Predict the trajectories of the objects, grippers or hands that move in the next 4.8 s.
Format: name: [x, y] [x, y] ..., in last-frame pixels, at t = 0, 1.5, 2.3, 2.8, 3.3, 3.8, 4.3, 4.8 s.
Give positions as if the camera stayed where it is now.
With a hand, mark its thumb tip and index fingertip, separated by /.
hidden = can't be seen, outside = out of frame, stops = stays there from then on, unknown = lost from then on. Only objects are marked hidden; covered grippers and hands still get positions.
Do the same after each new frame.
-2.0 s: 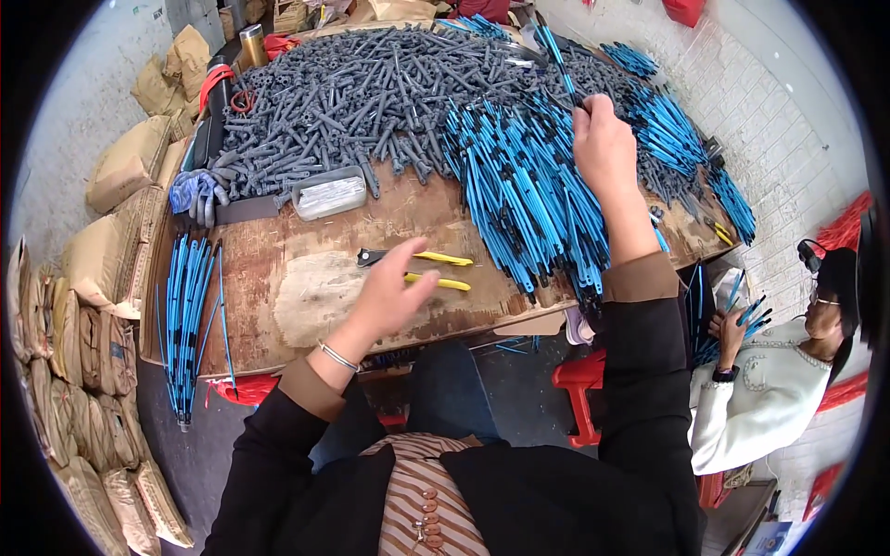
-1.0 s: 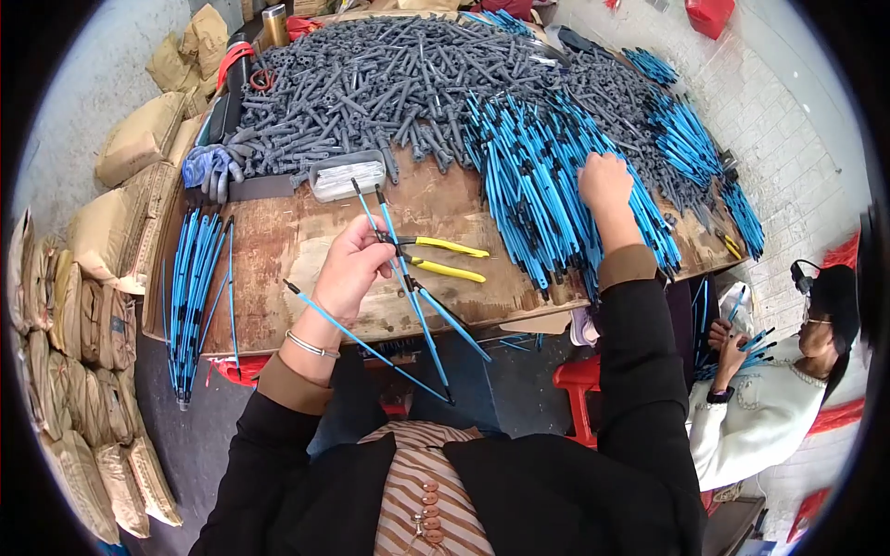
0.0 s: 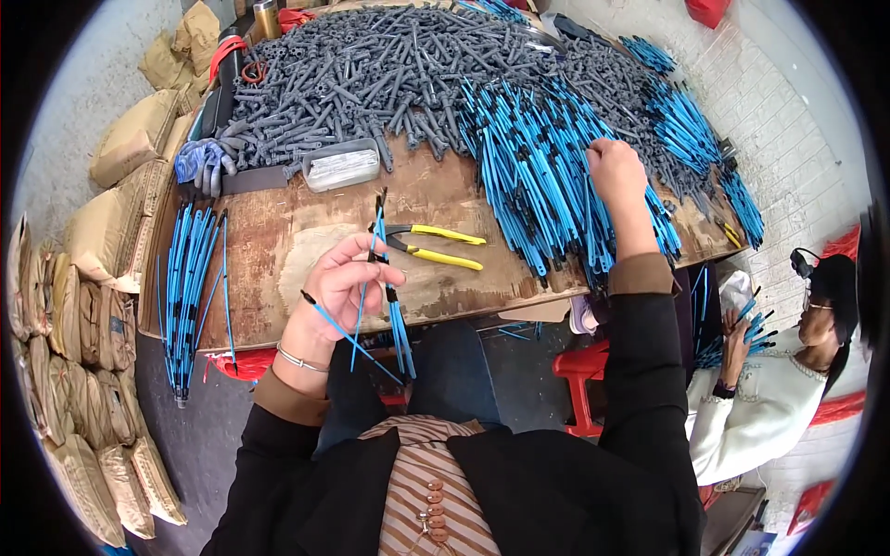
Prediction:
bunch of blue umbrella ribs: [388, 289] [375, 283] [364, 308] [365, 302] [376, 290] [369, 298] [355, 294] [361, 288]
left hand: [368, 259]/[375, 246] [346, 268]/[353, 261] [346, 324]/[357, 315] [347, 272]/[357, 265] [343, 256]/[359, 245] [360, 287]/[377, 279] [341, 278]/[354, 267] [354, 270]/[351, 250]
right hand: [583, 149]/[589, 148] [541, 176]/[552, 181] [585, 172]/[590, 168] [607, 105]/[611, 97] [413, 301]/[413, 291] [522, 157]/[528, 152] [483, 136]/[493, 126] [403, 303]/[408, 289]

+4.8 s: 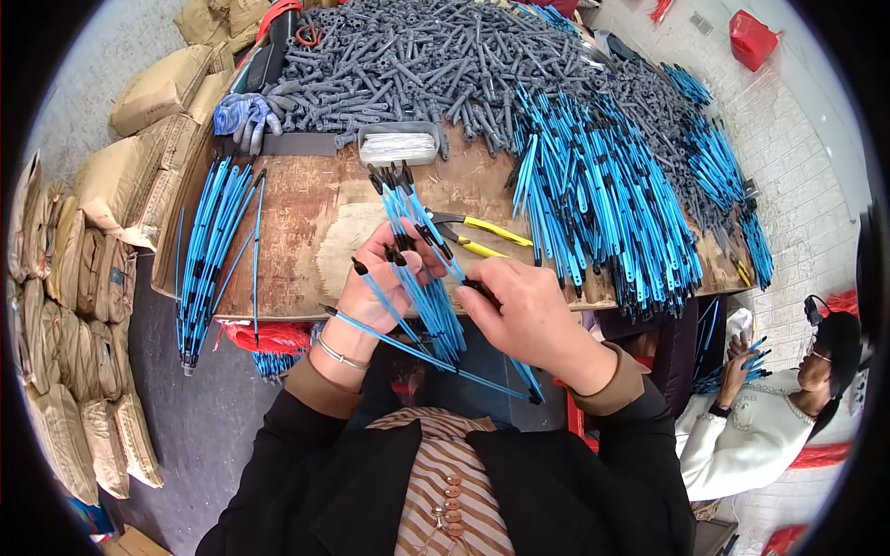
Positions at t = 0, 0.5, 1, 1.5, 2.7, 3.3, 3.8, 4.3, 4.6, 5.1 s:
bunch of blue umbrella ribs: [423, 272] [397, 262] [395, 298] [401, 274] [390, 286] [401, 279] [385, 271] [376, 276] [382, 280] [383, 286]
left hand: [417, 253]/[415, 232] [399, 251]/[398, 229] [392, 309]/[409, 296] [382, 261]/[395, 243] [396, 281]/[402, 268] [387, 269]/[393, 242] [381, 272]/[389, 245] [376, 263]/[386, 247] [374, 261]/[386, 247] [372, 277]/[384, 255]
right hand: [465, 294]/[472, 280] [497, 156]/[514, 163] [534, 113]/[548, 121] [442, 293]/[446, 285] [573, 102]/[576, 100] [445, 312]/[451, 301] [493, 171]/[503, 175] [549, 125]/[552, 126] [551, 112]/[556, 112] [444, 299]/[434, 291]

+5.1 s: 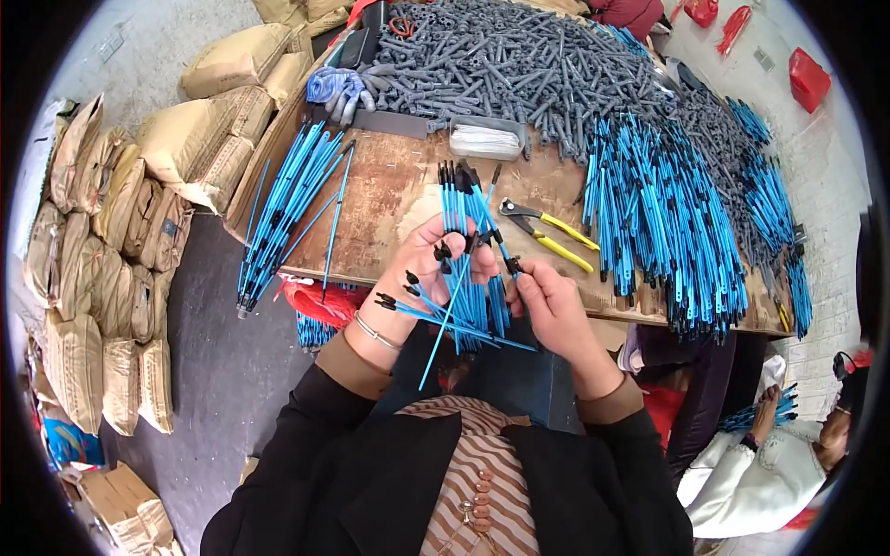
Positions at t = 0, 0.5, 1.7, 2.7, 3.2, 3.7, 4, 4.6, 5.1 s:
bunch of blue umbrella ribs: [467, 257] [471, 309] [453, 290] [449, 285] stops
thin metal wire: hidden hidden hidden [482, 163] [485, 219] stops
left hand: [462, 244]/[475, 227] [483, 313]/[491, 293] [471, 291]/[480, 278] [457, 278]/[465, 271] [460, 278]/[468, 271] unknown
right hand: [520, 279]/[511, 272] [560, 366]/[552, 356] [555, 284]/[542, 279] [490, 189]/[485, 195] [516, 250]/[497, 226] [517, 254]/[495, 226] [518, 249]/[495, 222] [514, 246]/[494, 221] [524, 237]/[494, 219]

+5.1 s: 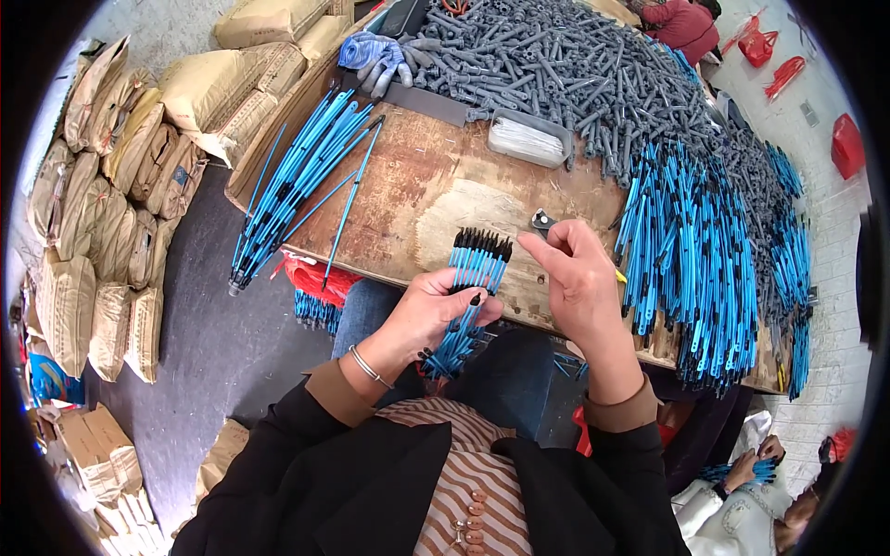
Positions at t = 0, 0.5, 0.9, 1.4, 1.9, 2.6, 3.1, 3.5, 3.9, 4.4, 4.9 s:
bunch of blue umbrella ribs: [469, 295] [468, 294] [470, 296] [470, 295] [471, 293] [470, 297] [471, 299] [471, 301] [470, 298] [464, 306] [462, 313]
thin metal wire: [512, 236] [509, 235] [506, 237] [507, 236] [505, 233] [501, 239] [501, 247] [497, 252] [492, 251] [475, 263] [472, 272]
right hand: [556, 262]/[529, 237] [557, 263]/[526, 234] [550, 264]/[519, 237] [552, 266]/[523, 237] [548, 264]/[524, 235] [537, 256]/[521, 237] [530, 255]/[516, 241] [533, 257]/[507, 245] [528, 257]/[505, 242] [522, 278]/[519, 263] [510, 330]/[519, 289]

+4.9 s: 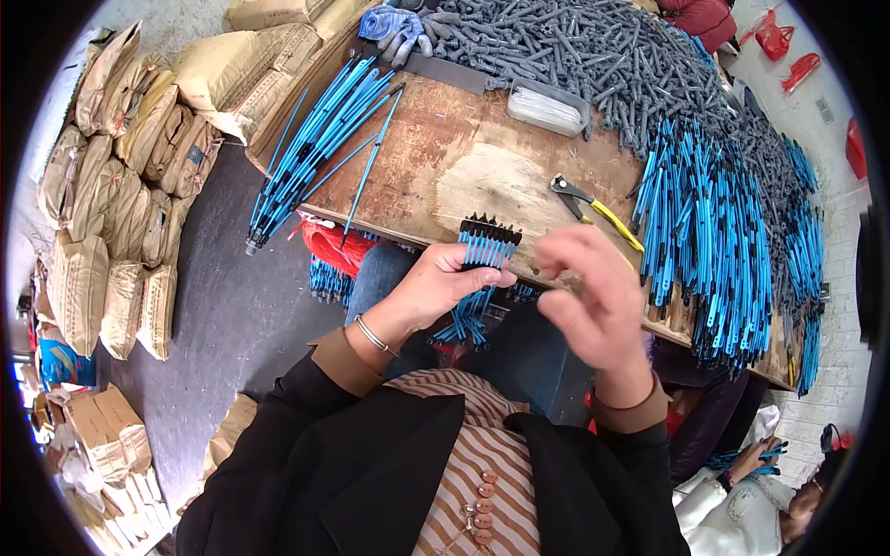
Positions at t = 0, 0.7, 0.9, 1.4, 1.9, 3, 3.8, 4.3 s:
bunch of blue umbrella ribs: [481, 272] [470, 309] [469, 291] [479, 292] [473, 270] [477, 296] [481, 290] [487, 290]
thin metal wire: [492, 231] [483, 310] [490, 288] [484, 276] [469, 226] [474, 288] [482, 280] [492, 284]
thin metal wire: hidden hidden hidden hidden hidden [555, 287] [551, 268] [555, 267]
left hand: [497, 276]/[510, 267] [488, 309]/[503, 302] [490, 300]/[505, 292] [492, 295]/[510, 285] [483, 274]/[495, 266] [496, 301]/[509, 295] [498, 298]/[513, 288] [502, 298]/[518, 287]
right hand: [532, 280]/[541, 238] [574, 112]/[572, 105] [556, 89]/[558, 88] [570, 91]/[569, 92] [509, 305]/[509, 303] [575, 300]/[579, 294] [580, 294]/[577, 276] [586, 298]/[577, 268]

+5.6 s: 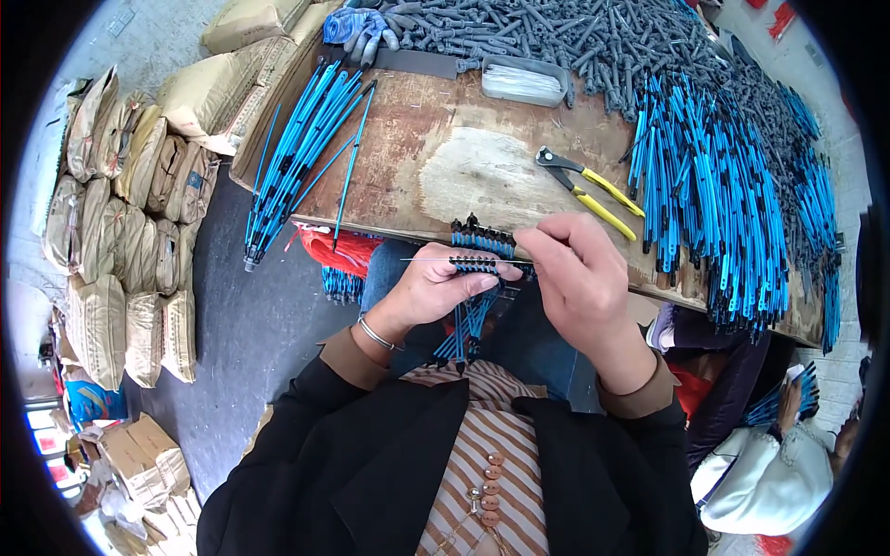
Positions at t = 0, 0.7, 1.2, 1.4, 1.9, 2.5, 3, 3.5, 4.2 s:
thin metal wire: [509, 234] [501, 226] [486, 224] [481, 228] [477, 231] [469, 230] [464, 233] [463, 227] [493, 212]
left hand: [491, 280]/[507, 269] [488, 277]/[499, 265] [486, 280]/[499, 269] [484, 279]/[499, 270] [483, 279]/[496, 268] [480, 281]/[492, 270] [481, 287]/[490, 275] [485, 283]/[493, 271] [490, 269]/[505, 259]
right hand: [536, 244]/[529, 231] [530, 244]/[518, 219] [521, 248]/[502, 212] [524, 249]/[496, 217] [522, 249]/[490, 221] [494, 244]/[483, 222] [487, 248]/[480, 226] [484, 241]/[469, 215] [533, 212]/[533, 201]

